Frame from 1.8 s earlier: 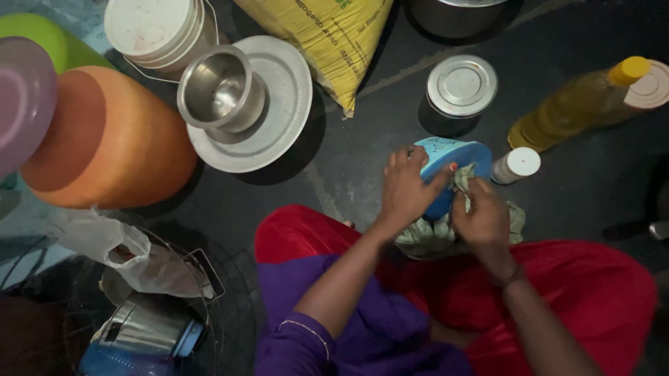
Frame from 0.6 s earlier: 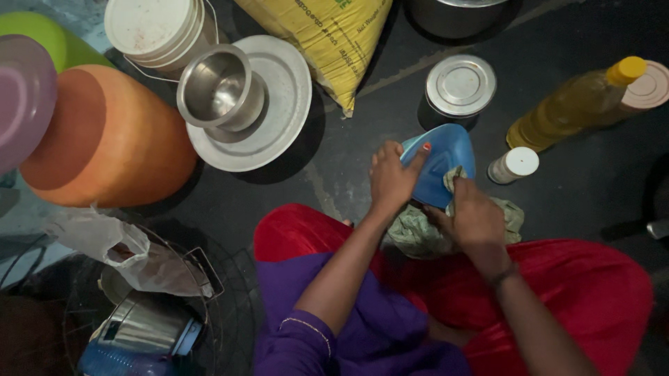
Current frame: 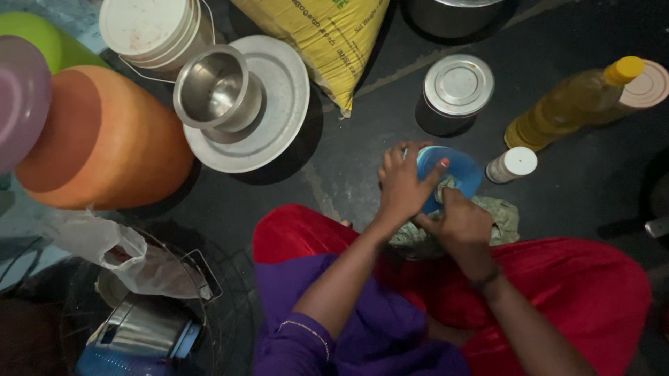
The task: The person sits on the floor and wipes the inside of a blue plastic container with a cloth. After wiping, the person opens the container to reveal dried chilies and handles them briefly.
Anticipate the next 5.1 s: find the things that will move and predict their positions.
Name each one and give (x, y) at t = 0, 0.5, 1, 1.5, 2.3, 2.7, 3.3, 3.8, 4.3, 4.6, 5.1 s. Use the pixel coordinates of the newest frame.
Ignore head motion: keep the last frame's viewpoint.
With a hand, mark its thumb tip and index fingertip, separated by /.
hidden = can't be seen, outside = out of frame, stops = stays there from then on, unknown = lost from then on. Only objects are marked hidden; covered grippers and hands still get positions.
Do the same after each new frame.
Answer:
left hand: (446, 165)/(428, 144) (439, 159)/(417, 142) (438, 157)/(413, 145) (438, 157)/(416, 145) (443, 158)/(425, 144) (438, 156)/(419, 143) (436, 153)/(414, 139) (446, 161)/(427, 146) (440, 158)/(421, 145) (433, 151)/(414, 138) (441, 158)/(423, 143)
right hand: (411, 218)/(442, 191) (448, 201)/(452, 198) (450, 208)/(459, 198) (445, 212)/(451, 208) (456, 199)/(448, 186) (458, 207)/(459, 193) (438, 215)/(440, 208) (448, 201)/(447, 197) (441, 214)/(436, 201) (446, 216)/(438, 203) (451, 204)/(445, 186)

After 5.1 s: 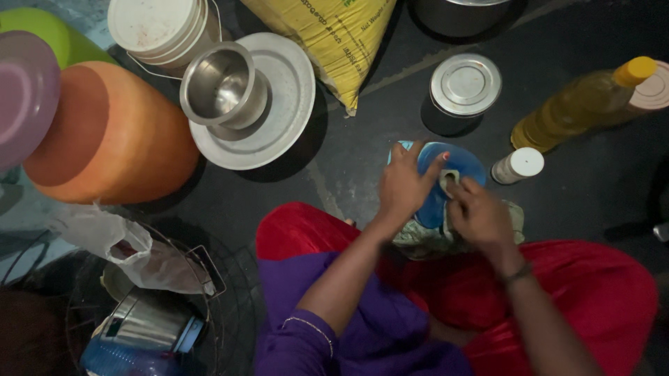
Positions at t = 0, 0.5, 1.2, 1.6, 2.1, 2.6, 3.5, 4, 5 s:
left hand: (444, 156)/(426, 142) (444, 157)/(423, 140) (442, 156)/(421, 142) (439, 154)/(420, 142) (446, 157)/(430, 146) (434, 152)/(421, 142) stops
right hand: (453, 203)/(447, 186) (465, 204)/(450, 181) (447, 213)/(453, 203) (434, 218)/(442, 219) (455, 201)/(451, 201) (439, 215)/(440, 211) (438, 201)/(436, 183) (452, 190)/(457, 180) (467, 199)/(473, 186)

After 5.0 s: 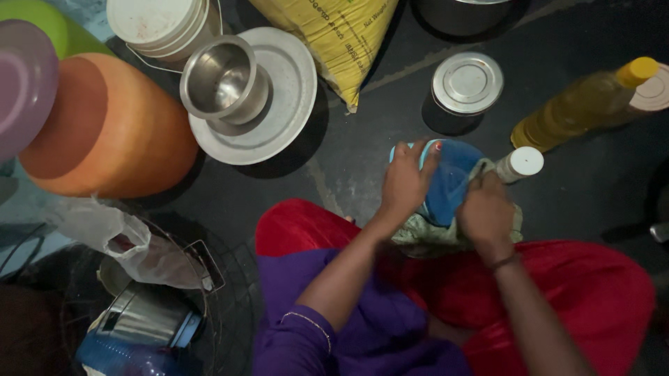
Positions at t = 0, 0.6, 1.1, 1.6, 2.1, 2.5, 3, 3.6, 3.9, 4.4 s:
blue triangular plastic container with lid: (443, 178) (443, 176) (444, 178) (445, 180) (443, 177) (445, 180) (446, 178) (442, 154) stops
left hand: (438, 149)/(429, 139) (447, 154)/(439, 141) (440, 150)/(428, 145) (444, 154)/(433, 144) (441, 154)/(427, 151) (440, 151)/(424, 152) (436, 150)/(423, 150) (426, 144)/(402, 130) (431, 154)/(404, 131) (436, 156)/(409, 122)
right hand: (468, 197)/(474, 184) (448, 204)/(454, 180) (463, 200)/(472, 178) (462, 202)/(473, 178) (445, 203)/(448, 173) (464, 200)/(472, 180) (443, 218)/(452, 215) (430, 205)/(444, 177) (429, 203)/(437, 181) (446, 188)/(467, 163)

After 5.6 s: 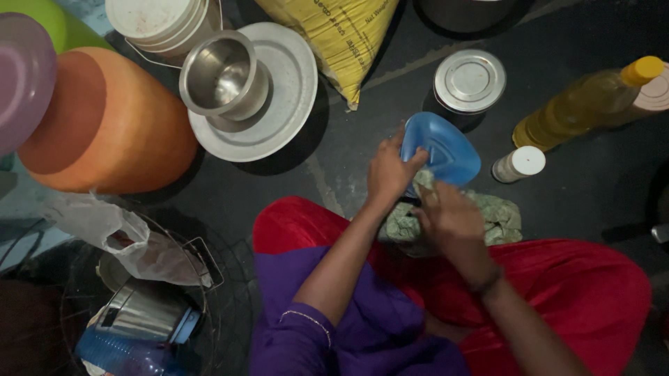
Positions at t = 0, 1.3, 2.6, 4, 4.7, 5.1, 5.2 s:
left hand: (427, 152)/(402, 120) (415, 145)/(394, 131) (449, 159)/(444, 160) (420, 155)/(393, 128) (424, 160)/(403, 132) stops
right hand: (418, 217)/(426, 190) (451, 180)/(455, 173) (486, 164)/(481, 170) (455, 180)/(468, 161) (445, 185)/(457, 176) (431, 190)/(437, 176) (456, 180)/(458, 167)

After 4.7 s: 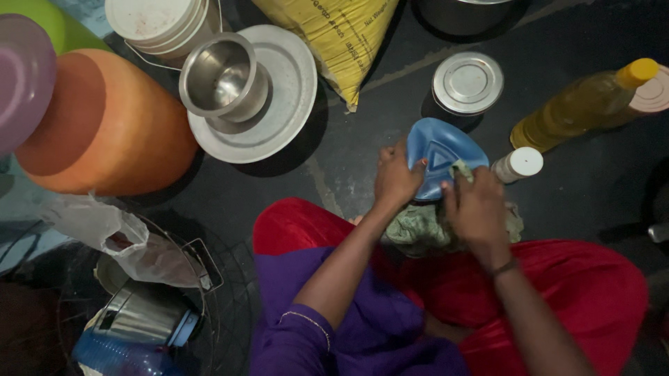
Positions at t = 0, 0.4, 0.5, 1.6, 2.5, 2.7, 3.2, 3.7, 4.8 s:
blue triangular plastic container with lid: (442, 160) (443, 159) (441, 160) (444, 161) (440, 175) (440, 174) (439, 173) (440, 171) (446, 171)
left hand: (425, 162)/(404, 134) (423, 163)/(403, 136) (422, 164)/(403, 136) (424, 162)/(407, 136) (443, 153)/(430, 140) (443, 153)/(430, 140) (439, 151)/(424, 142) (433, 150)/(420, 141) (433, 153)/(416, 141)
right hand: (445, 187)/(457, 178) (431, 192)/(437, 178) (456, 182)/(458, 169) (441, 184)/(446, 176) (464, 194)/(454, 164) (458, 200)/(451, 171) (458, 198)/(448, 169) (455, 209)/(455, 178) (427, 207)/(427, 197)

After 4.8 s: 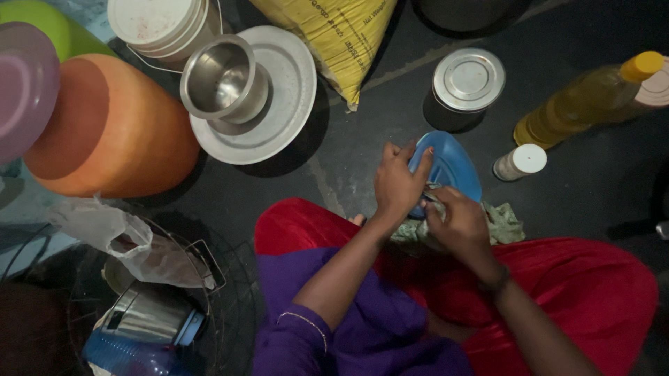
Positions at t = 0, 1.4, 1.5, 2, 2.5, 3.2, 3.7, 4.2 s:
blue triangular plastic container with lid: (444, 170) (414, 167) (414, 167) (414, 167) (414, 167) (414, 167) (418, 169) (440, 176)
pale green cloth: (455, 225) (453, 214) (454, 214) (452, 213) (452, 210) (465, 214) (445, 222) (447, 230)
left hand: (431, 152)/(415, 140) (462, 179)/(463, 163) (467, 185)/(466, 171) (454, 171)/(446, 166) (448, 164)/(441, 162) (459, 176)/(449, 170) (403, 145)/(392, 129) (437, 150)/(419, 145)
right hand: (427, 207)/(426, 197) (491, 178)/(478, 174) (491, 176)/(482, 168) (472, 184)/(466, 182) (485, 176)/(486, 180) (546, 160)/(530, 187) (473, 177)/(480, 152) (463, 194)/(447, 165)

